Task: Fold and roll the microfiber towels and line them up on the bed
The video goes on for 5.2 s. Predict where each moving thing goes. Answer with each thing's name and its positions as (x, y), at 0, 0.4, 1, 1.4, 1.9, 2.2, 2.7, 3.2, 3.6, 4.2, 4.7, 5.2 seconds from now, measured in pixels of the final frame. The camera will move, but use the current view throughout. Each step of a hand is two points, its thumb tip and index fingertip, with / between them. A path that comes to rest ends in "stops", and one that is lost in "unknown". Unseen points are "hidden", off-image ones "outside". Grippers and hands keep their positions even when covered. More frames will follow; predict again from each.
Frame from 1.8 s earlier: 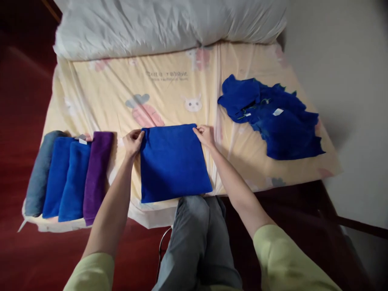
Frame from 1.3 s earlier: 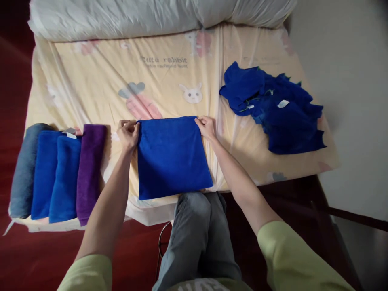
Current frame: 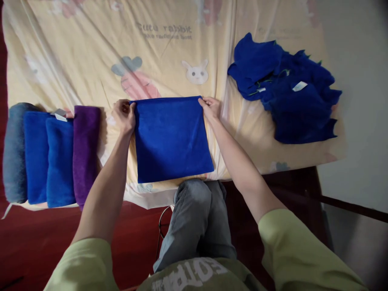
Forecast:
blue microfiber towel: (172, 138) (173, 136) (179, 154) (179, 154) (179, 154) (179, 154) (179, 154) (179, 154) (179, 165) (179, 165) (176, 153) (173, 146)
left hand: (134, 104)/(130, 104) (137, 103)/(129, 100) (176, 123)/(174, 111) (178, 149)/(175, 143) (171, 179)/(170, 158) (173, 188)/(176, 167) (165, 187)/(171, 169) (151, 187)/(151, 167) (148, 186)/(145, 167) (140, 173)/(139, 165) (141, 170)/(139, 165) (149, 178)/(146, 160)
right hand: (196, 96)/(199, 99) (196, 97)/(198, 97) (171, 122)/(169, 110) (179, 137)/(174, 124) (186, 169)/(186, 147) (190, 173)/(187, 153) (198, 177)/(194, 157) (206, 175)/(201, 160) (209, 166)/(207, 156) (217, 168)/(208, 160) (214, 159)/(209, 155) (210, 165)/(207, 153)

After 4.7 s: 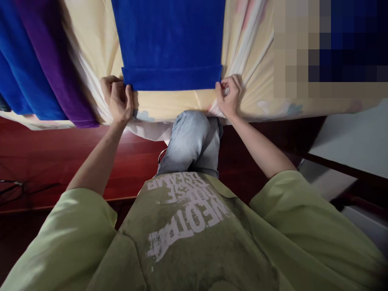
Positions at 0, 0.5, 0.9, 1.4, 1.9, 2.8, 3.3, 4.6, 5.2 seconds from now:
blue microfiber towel: (171, 39) (166, 14) (164, 12) (165, 12) (165, 5) (159, 11) (163, 20) (164, 19) (164, 30)
left hand: (128, 86)/(127, 86) (140, 100)/(134, 76) (140, 97)/(135, 71) (136, 94)/(130, 70) (129, 84)/(128, 70) (119, 82)/(116, 73) (118, 76)/(115, 72) (131, 86)/(126, 64) (119, 81)/(117, 68)
right hand: (220, 83)/(215, 83) (214, 92)/(213, 78) (209, 91)/(206, 74) (213, 89)/(213, 66) (214, 83)/(210, 64) (211, 82)/(212, 71) (216, 76)/(219, 68) (209, 88)/(208, 64) (214, 79)/(213, 68)

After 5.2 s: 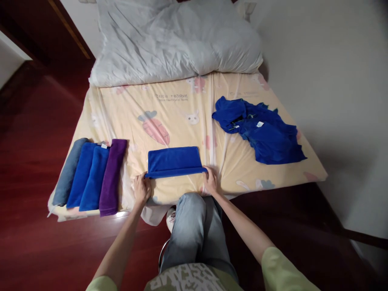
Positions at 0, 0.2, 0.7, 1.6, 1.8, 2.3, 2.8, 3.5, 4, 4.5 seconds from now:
left hand: (147, 178)/(147, 172) (147, 177)/(146, 171) (147, 177)/(146, 172) (149, 180)/(154, 172) (150, 180)/(153, 171) (155, 180)/(154, 171) (150, 181)/(153, 170) (147, 178)/(148, 171) stops

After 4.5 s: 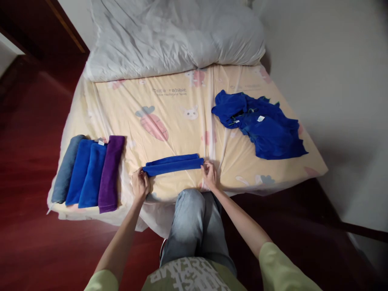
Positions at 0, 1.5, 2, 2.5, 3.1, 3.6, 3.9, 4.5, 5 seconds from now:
blue microfiber towel: (173, 165) (175, 163) (175, 163) (175, 163) (173, 161) (172, 165) (149, 174) (97, 186) (100, 184)
right hand: (202, 167)/(203, 163) (203, 168)/(203, 161) (203, 169)/(203, 161) (204, 168)/(203, 162) (194, 166)/(187, 162) (193, 162)/(187, 157) (166, 155)/(162, 155) (95, 159)/(97, 161) (93, 164)/(90, 160)

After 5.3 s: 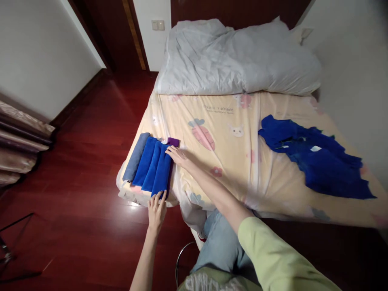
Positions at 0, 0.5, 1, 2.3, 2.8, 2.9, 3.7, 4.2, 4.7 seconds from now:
blue microfiber towel with white tag: (332, 170) (332, 170) (332, 170) (235, 197) (244, 213) (242, 215) outside outside outside
left hand: (163, 203)/(167, 191) (235, 254)/(242, 236) (251, 226)/(254, 214) (246, 225)/(246, 223) (238, 250)/(244, 245) (238, 255)/(244, 253) outside outside outside
right hand: (165, 161)/(164, 154) (243, 205)/(236, 197) (295, 197)/(289, 188) (264, 235)/(258, 230) (259, 262)/(250, 260) (252, 267)/(245, 266) outside outside outside

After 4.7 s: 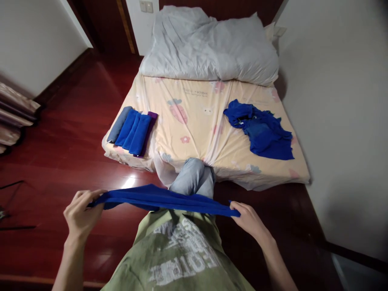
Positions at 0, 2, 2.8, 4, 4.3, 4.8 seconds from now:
blue microfiber towel with white tag: (167, 200) (190, 150) (200, 152) (199, 136) stops
left hand: (104, 194)/(106, 193) (86, 110)/(86, 107) (105, 110)/(104, 108) (148, 145)/(148, 143) (148, 149)/(151, 145) (151, 150)/(154, 147)
right hand: (233, 210)/(233, 216) (298, 153)/(298, 153) (320, 153)/(312, 150) (244, 155)/(244, 157) (246, 159)/(245, 160) (243, 162)/(241, 160)

